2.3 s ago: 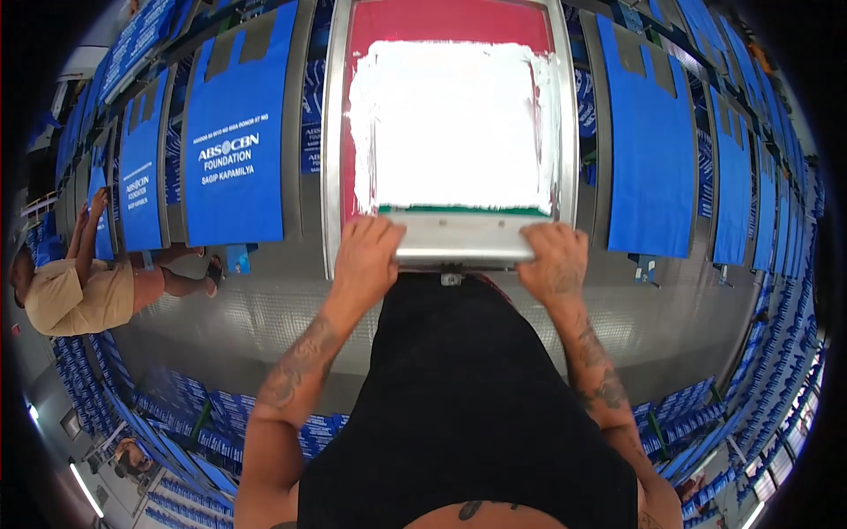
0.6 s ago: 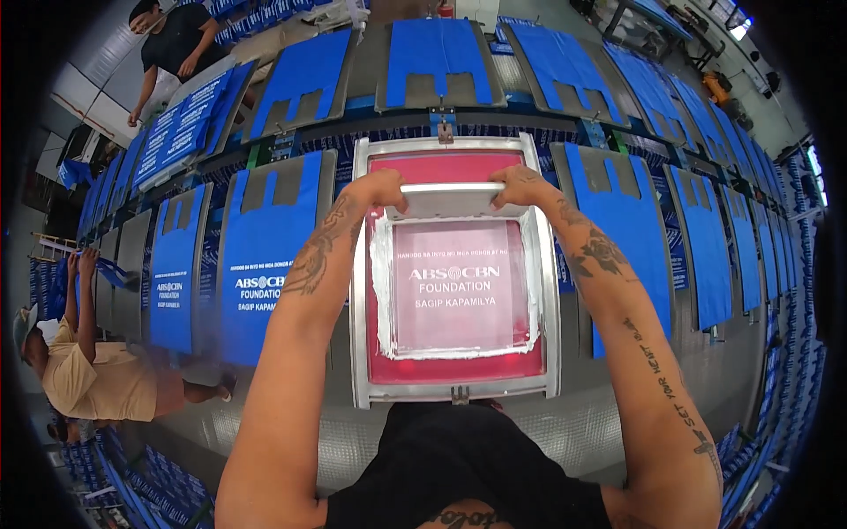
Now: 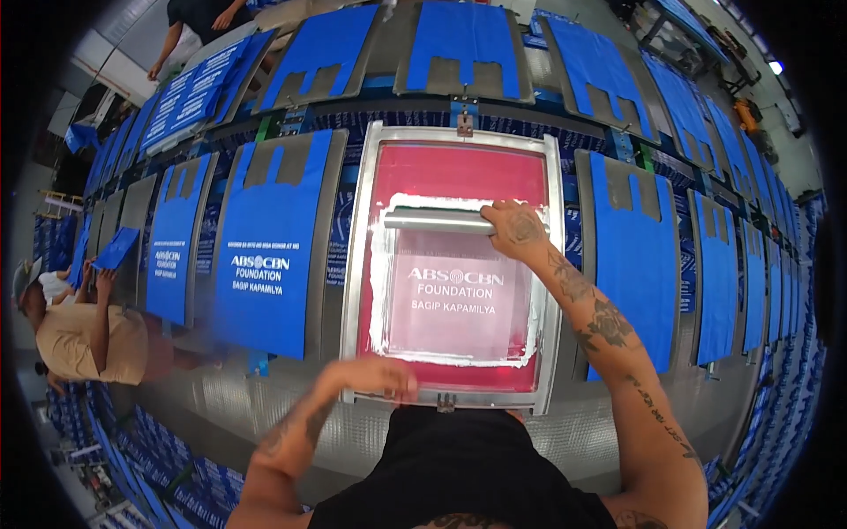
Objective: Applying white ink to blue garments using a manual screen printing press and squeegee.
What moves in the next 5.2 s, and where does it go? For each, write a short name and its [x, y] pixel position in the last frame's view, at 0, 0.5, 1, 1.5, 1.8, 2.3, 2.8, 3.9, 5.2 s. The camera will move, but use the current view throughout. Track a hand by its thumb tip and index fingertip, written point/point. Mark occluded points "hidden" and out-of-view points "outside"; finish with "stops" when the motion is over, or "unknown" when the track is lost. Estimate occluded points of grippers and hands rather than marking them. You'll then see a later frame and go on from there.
metal squeegee with green blade: [457, 222] [460, 174] [450, 196] [450, 364] [470, 336] [575, 303] [679, 298] [658, 259] [617, 358]
aluminium printing screen with red mesh: [454, 264] [447, 272] [449, 272] [455, 267] [454, 276] [475, 279] [610, 284] [598, 275] [607, 274]
left hand: [413, 388]/[412, 394] [446, 408]/[441, 422] [447, 414]/[451, 427] [462, 411]/[456, 429] [447, 427]/[431, 435] [345, 357]/[350, 354] [517, 349]/[505, 350] [521, 340]/[509, 339] [571, 359]/[583, 347]
right hand: [493, 233]/[485, 214] [481, 187]/[480, 166] [479, 210]/[475, 190] [496, 380]/[480, 364] [506, 366]/[509, 343] [584, 319]/[573, 308] [688, 310]/[675, 305] [674, 279]/[670, 264] [648, 356]/[647, 343]

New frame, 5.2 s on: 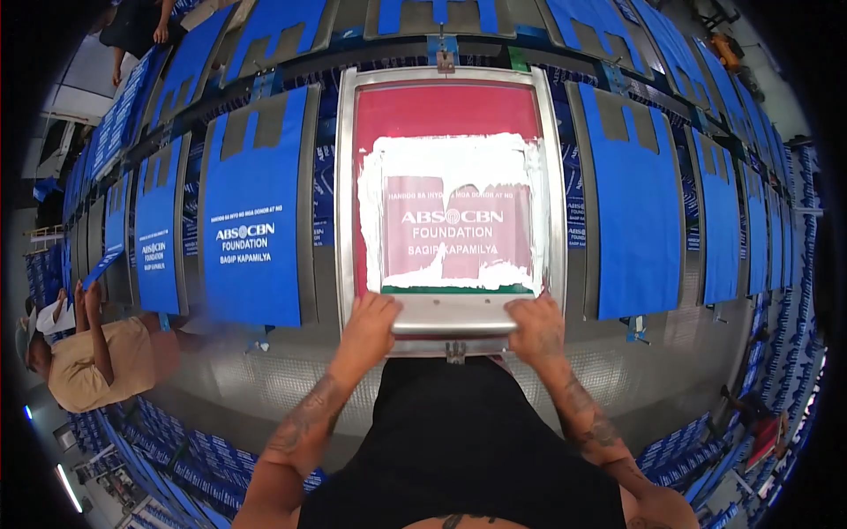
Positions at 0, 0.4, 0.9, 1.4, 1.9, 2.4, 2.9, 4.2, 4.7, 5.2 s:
metal squeegee with green blade: [455, 311] [460, 248] [455, 145] [455, 133] [440, 119] [443, 121] [454, 249] [574, 236] [571, 228] [544, 216]
aluminium printing screen with red mesh: [453, 205] [453, 205] [453, 205] [453, 205] [433, 206] [440, 213] [450, 206] [475, 213] [475, 202] [463, 212]
left hand: [385, 309]/[398, 296] [390, 250]/[402, 238] [396, 159]/[395, 145] [399, 148]/[390, 115] [452, 352]/[445, 366] [456, 361]/[453, 369] [466, 359]/[471, 377] [342, 293]/[353, 300] [347, 280]/[356, 287] [354, 294]/[362, 295]
right hand: [518, 310]/[511, 292] [525, 262]/[521, 245] [515, 156]/[510, 139] [501, 139]/[498, 121] [469, 129]/[458, 107] [471, 131]/[460, 105] [499, 253]/[485, 239] [587, 255]/[575, 244] [582, 244]/[568, 240] [555, 231]/[558, 217]

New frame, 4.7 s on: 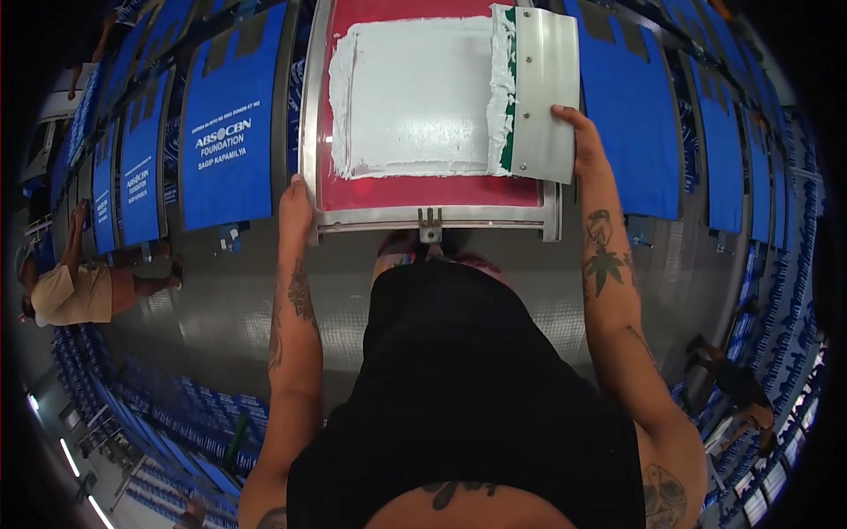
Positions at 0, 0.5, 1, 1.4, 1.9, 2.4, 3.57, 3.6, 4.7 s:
metal squeegee with green blade: [540, 95] [508, 84] [423, 118] [437, 200] [433, 190] [433, 179] [415, 42] [415, 37] [424, 62]
aluminium printing screen with red mesh: [434, 86] [422, 101] [425, 94] [425, 94] [425, 94] [425, 94] [425, 94] [425, 94] [427, 108]
left hand: [297, 175]/[310, 188] [308, 196]/[320, 202] [360, 140]/[367, 118] [369, 218]/[379, 193] [359, 198]/[373, 181] [355, 191]/[371, 178] [410, 224]/[412, 240] [419, 245]/[420, 270] [446, 244]/[450, 271]
right hand: [554, 108]/[539, 111] [521, 93]/[525, 88] [465, 135]/[454, 120] [501, 210]/[491, 187] [499, 193]/[489, 174] [501, 185]/[494, 169] [454, 39]/[450, 27] [453, 37]/[448, 25] [462, 63]/[447, 55]

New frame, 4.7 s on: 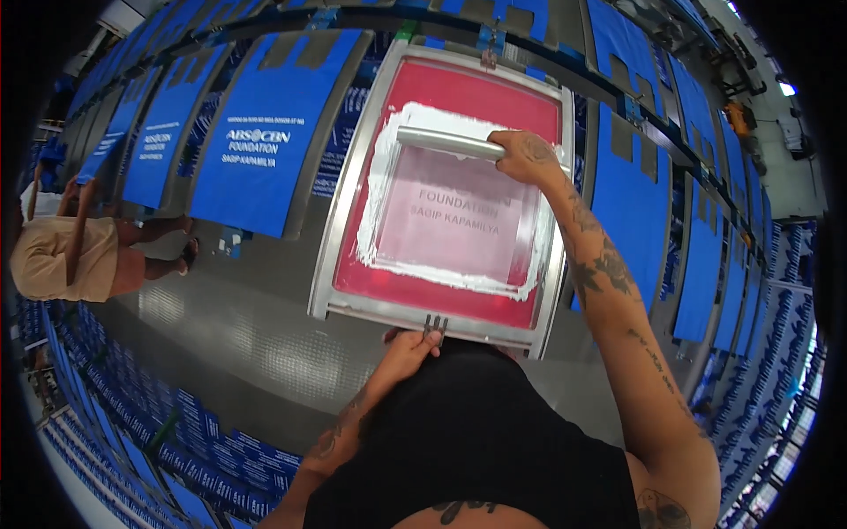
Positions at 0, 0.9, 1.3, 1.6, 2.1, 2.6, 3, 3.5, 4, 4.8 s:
metal squeegee with green blade: [470, 147] [564, 235] [592, 248] [587, 244] [584, 237] [562, 196] [497, 219] [496, 257] [493, 260] [524, 152]
aluminium printing screen with red mesh: [454, 189] [464, 190] [501, 200] [497, 200] [501, 188] [493, 201] [500, 196] stops
left hand: [438, 331]/[433, 354] [326, 249]/[326, 253] [368, 241]/[371, 249] [367, 237]/[370, 243] [376, 228]/[377, 232] [374, 241]/[377, 244] [443, 218]/[461, 195] [437, 249]/[450, 242] [434, 252]/[448, 245] [476, 145]/[478, 132]
right hand: [505, 161]/[493, 147] [575, 249]/[563, 245] [601, 264]/[588, 256] [596, 259]/[586, 253] [593, 249]/[579, 244] [574, 224]/[576, 208] [520, 240]/[512, 221] [536, 282]/[538, 265] [536, 285]/[535, 271] [564, 173]/[563, 160]

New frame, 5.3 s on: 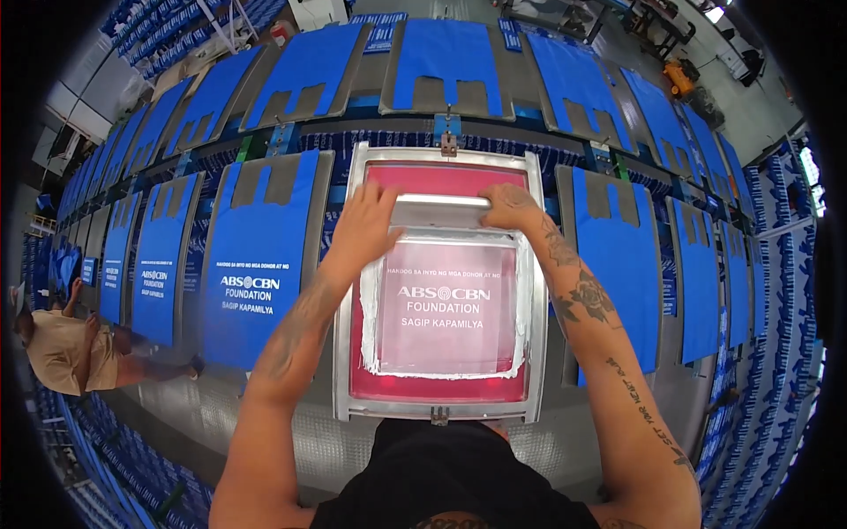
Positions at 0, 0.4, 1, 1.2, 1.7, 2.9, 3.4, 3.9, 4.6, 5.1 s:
metal squeegee with green blade: [450, 212] [428, 209] [437, 214] [443, 258] [457, 362] [661, 288] [655, 298] [655, 278] [615, 373] [600, 299]
aluminium printing screen with red mesh: [442, 280] [422, 280] [432, 288] [440, 287] [440, 289] [590, 279] [587, 285] [578, 290] [597, 285] [597, 285]
left hand: [400, 229]/[395, 196] [433, 421]/[437, 434] [439, 431]/[447, 447] [446, 428]/[450, 444] [423, 424]/[421, 428] [512, 352]/[497, 357] [515, 360]/[502, 363] [510, 364]/[504, 368] [575, 396]/[589, 375] [557, 304]/[557, 299]
right hand: [492, 223]/[489, 207] [468, 216]/[460, 196] [466, 227]/[455, 202] [480, 269]/[468, 253] [495, 382]/[494, 364] [669, 300]/[658, 296] [663, 310]/[651, 311] [667, 296]/[661, 283] [647, 377]/[645, 362] [634, 309]/[630, 299]

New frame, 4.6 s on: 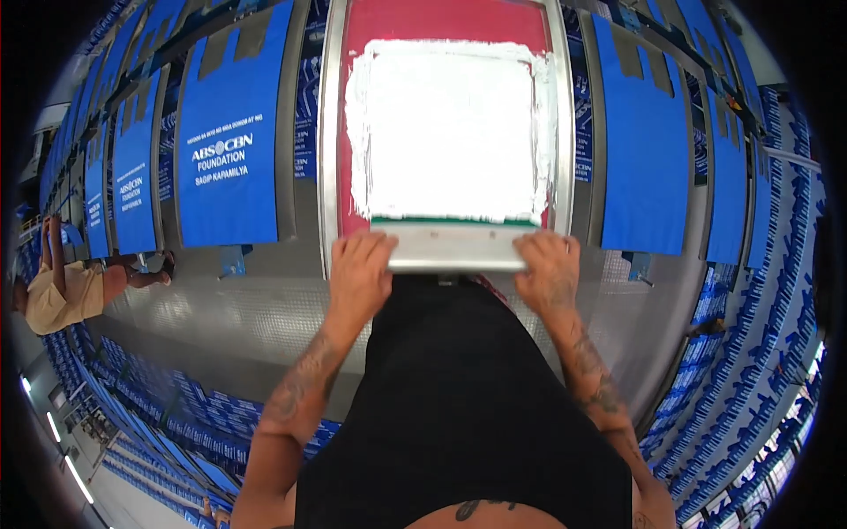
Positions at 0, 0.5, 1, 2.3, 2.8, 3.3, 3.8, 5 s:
metal squeegee with green blade: [454, 246] [456, 141] [457, 108] [445, 63] [448, 25] [450, 66] [453, 266] [474, 92]
left hand: [380, 268]/[394, 240] [375, 145]/[381, 140] [389, 111]/[398, 99] [429, 289]/[419, 313] [444, 291]/[449, 315] [457, 298]/[459, 318] [469, 301]/[464, 317] [444, 275]/[443, 289]
right hand: [527, 267]/[521, 242] [527, 163]/[527, 150] [520, 120]/[518, 107] [498, 73]/[490, 51] [477, 27]/[471, 10] [491, 77]/[476, 56] [501, 287]/[483, 265] [526, 126]/[521, 97]

